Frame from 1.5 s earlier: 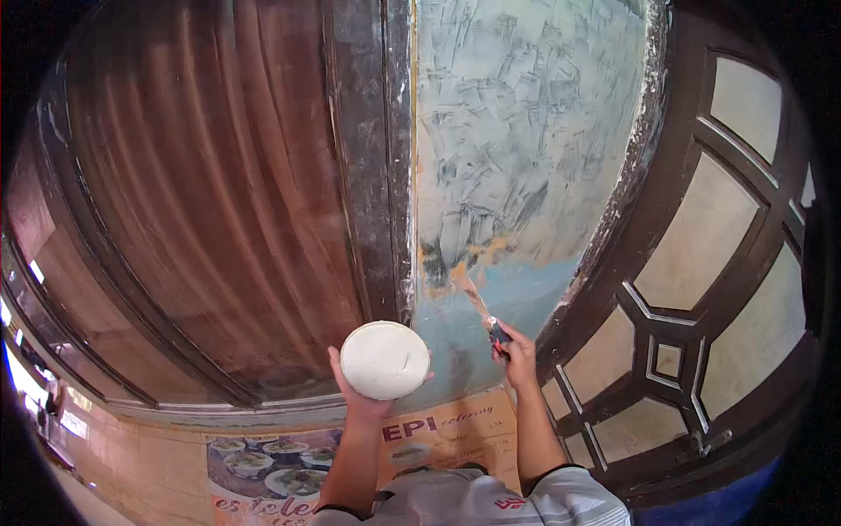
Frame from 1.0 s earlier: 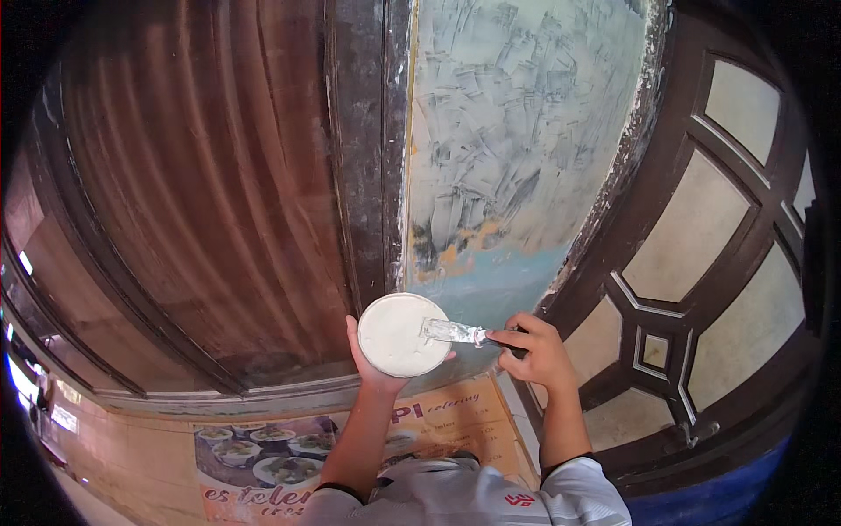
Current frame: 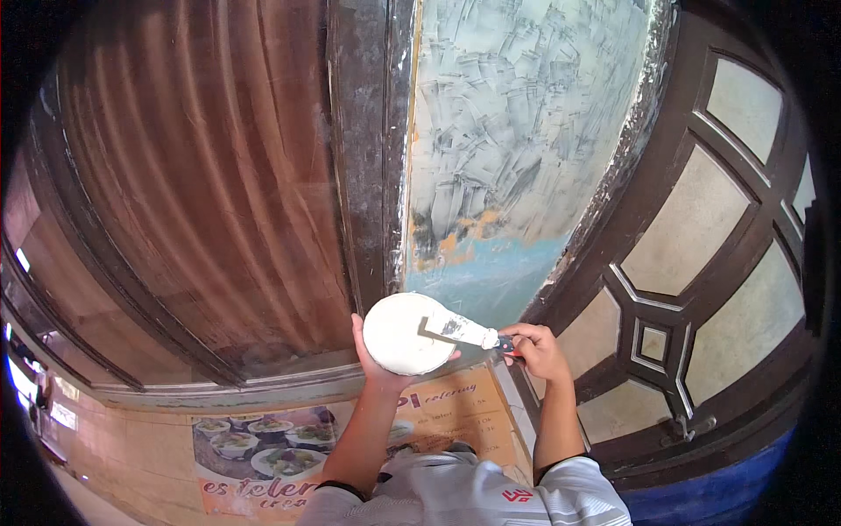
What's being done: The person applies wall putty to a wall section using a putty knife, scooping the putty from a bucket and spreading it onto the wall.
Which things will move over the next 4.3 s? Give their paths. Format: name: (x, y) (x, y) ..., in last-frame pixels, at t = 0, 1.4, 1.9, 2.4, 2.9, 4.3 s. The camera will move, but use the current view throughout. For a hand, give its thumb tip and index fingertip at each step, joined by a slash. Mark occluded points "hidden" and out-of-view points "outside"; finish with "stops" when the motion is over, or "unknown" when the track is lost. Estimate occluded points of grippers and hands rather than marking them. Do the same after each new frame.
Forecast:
small round bucket of white putty: (409, 334) (378, 329) (382, 320) (374, 319) (359, 326) (346, 335)
putty knife with black and red handle: (482, 338) (460, 241) (465, 248) (462, 253) (458, 261) (461, 268)
left hand: (353, 314)/(414, 295) (323, 321)/(372, 297) (329, 310)/(378, 287) (320, 311)/(370, 285) (304, 313)/(357, 287) (291, 324)/(346, 302)
right hand: (513, 339)/(497, 337) (453, 267)/(463, 244) (456, 274)/(465, 251) (454, 280)/(462, 257) (451, 286)/(460, 264) (454, 289)/(463, 271)

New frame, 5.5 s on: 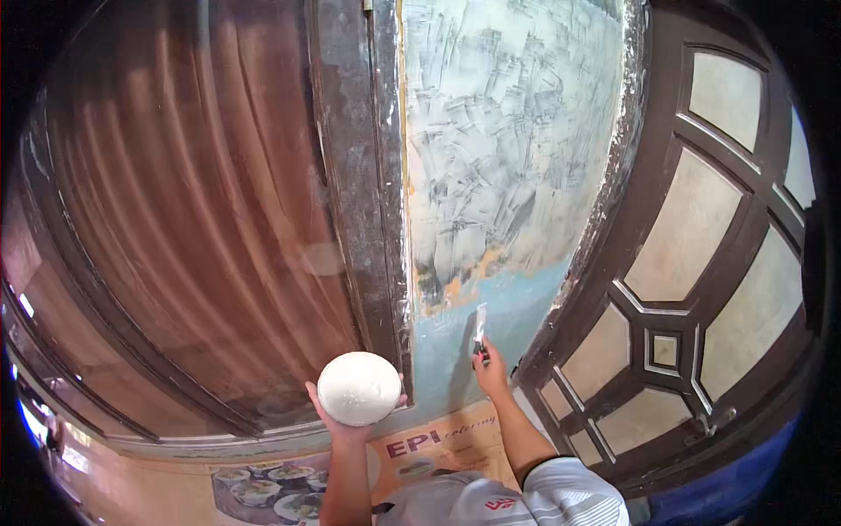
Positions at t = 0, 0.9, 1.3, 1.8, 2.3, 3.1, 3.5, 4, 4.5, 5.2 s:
small round bucket of white putty: (359, 388) (409, 369) (412, 369) (424, 371) (421, 363) (403, 366) (395, 367) (381, 372) (376, 377) (377, 378)
putty knife with black and red handle: (480, 334) (487, 368) (496, 362) (487, 368) (501, 286) (488, 290) (483, 282) (483, 289) (481, 288) (490, 283)
left hand: (306, 384)/(356, 356) (351, 354)/(407, 330) (355, 354)/(411, 331) (368, 355)/(423, 335) (365, 348)/(426, 329) unknown
right hand: (476, 351)/(482, 334) (522, 380)/(505, 364) (532, 369)/(514, 357) (515, 381)/(502, 365) (504, 315)/(509, 294) (482, 309)/(489, 291) (478, 304)/(486, 282) (478, 309)/(486, 287) (476, 310)/(485, 288) (480, 305)/(490, 282)

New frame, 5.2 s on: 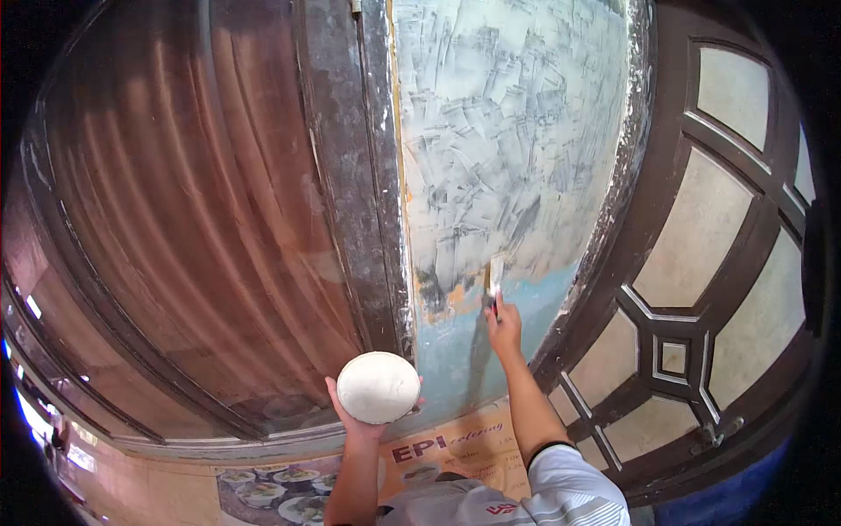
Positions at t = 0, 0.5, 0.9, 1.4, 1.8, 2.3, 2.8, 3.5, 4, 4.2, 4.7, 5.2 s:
small round bucket of white putty: (378, 387) (373, 390) (379, 393) (370, 393) (375, 396) (382, 401) (437, 397) (503, 405) (510, 403) (513, 403) (524, 400) (509, 399)
putty knife with black and red handle: (495, 289) (491, 288) (494, 314) (496, 324) (488, 292) (482, 295) (523, 341) (589, 376) (593, 369) (592, 368) (581, 371) (585, 377)
right hand: (485, 312)/(495, 288) (483, 309)/(494, 288) (486, 330)/(494, 309) (488, 341)/(497, 321) (484, 315)/(492, 293) (482, 320)/(486, 300) (549, 355)/(540, 338) (616, 377)/(603, 371) (622, 365)/(609, 357) (623, 363)/(608, 355) (608, 363)/(592, 366) (613, 376)/(602, 365)

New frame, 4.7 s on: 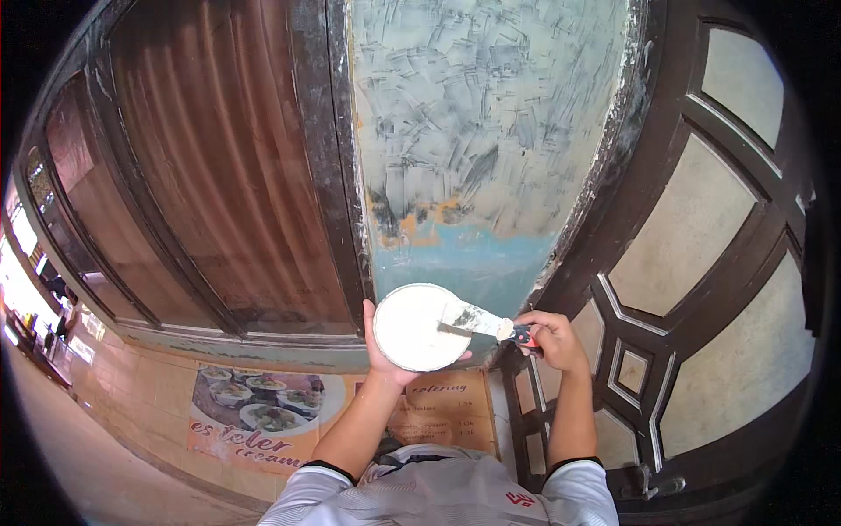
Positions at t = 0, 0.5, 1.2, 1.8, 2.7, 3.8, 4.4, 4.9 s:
small round bucket of white putty: (422, 327) (412, 323) (399, 318) (384, 286) (321, 290) (305, 286) (298, 292) (297, 296)
putty knife with black and red handle: (498, 327) (490, 329) (456, 311) (448, 269) (443, 221) (426, 225) (417, 205) (414, 205)
right hand: (531, 331)/(512, 327) (524, 343)/(511, 323) (483, 320)/(474, 311) (466, 296)/(466, 273) (437, 250)/(448, 225) (413, 252)/(420, 229) (408, 238)/(414, 216) (406, 236)/(411, 214)

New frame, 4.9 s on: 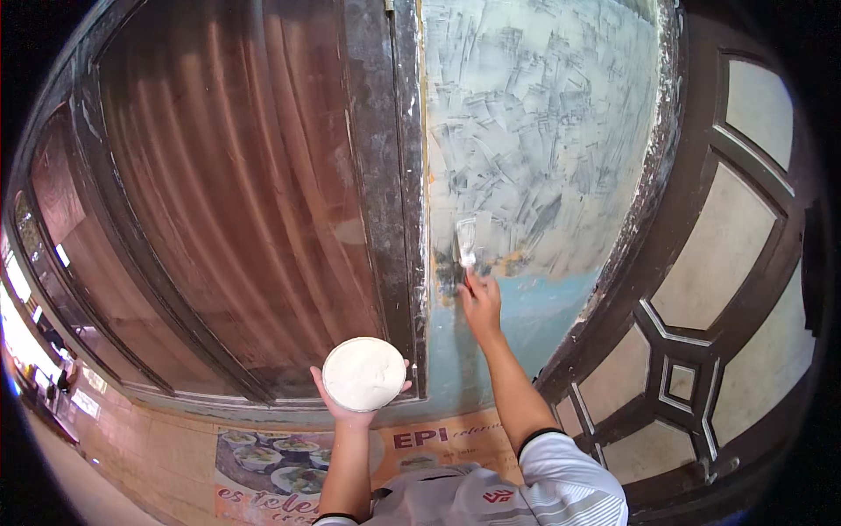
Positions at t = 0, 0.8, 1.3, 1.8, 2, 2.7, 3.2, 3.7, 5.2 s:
putty knife with black and red handle: (468, 258) (463, 310) (472, 303) (481, 285) (477, 295) (488, 250) (490, 256) (493, 269) (492, 328)
right hand: (461, 292)/(467, 269) (461, 329)/(466, 312) (465, 324)/(471, 307) (474, 311)/(480, 294) (469, 318)/(478, 301) (476, 282)/(484, 264) (479, 289)/(489, 272) (483, 298)/(493, 279) (484, 345)/(492, 331)

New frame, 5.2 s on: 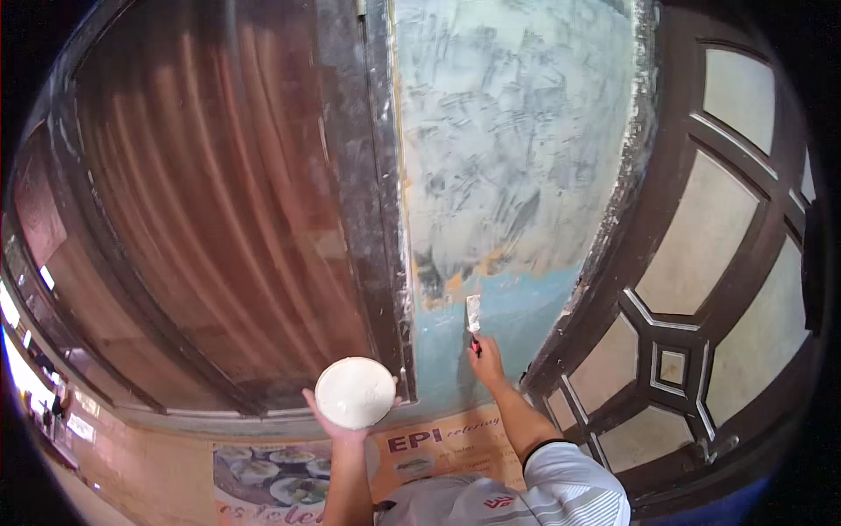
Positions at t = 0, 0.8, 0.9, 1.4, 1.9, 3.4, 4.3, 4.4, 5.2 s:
small round bucket of white putty: (355, 392) (354, 391) (358, 391) (373, 381) (395, 374) (501, 367) (522, 354) stops
putty knife with black and red handle: (474, 326) (468, 254) (467, 286) (463, 342) (463, 357) (566, 340) (581, 325) stops
left hand: (302, 392)/(346, 361) (300, 392)/(345, 361) (304, 391)/(349, 360) (319, 376)/(370, 349) (342, 362)/(393, 337) (449, 376)/(484, 335) (467, 361)/(512, 317) unknown
right hand: (468, 343)/(474, 328) (460, 289)/(468, 274) (462, 312)/(467, 297) (484, 369)/(471, 346) (494, 370)/(480, 351) (581, 347)/(574, 330) (597, 332)/(593, 322) (599, 330)/(596, 320) (604, 323)/(599, 315)

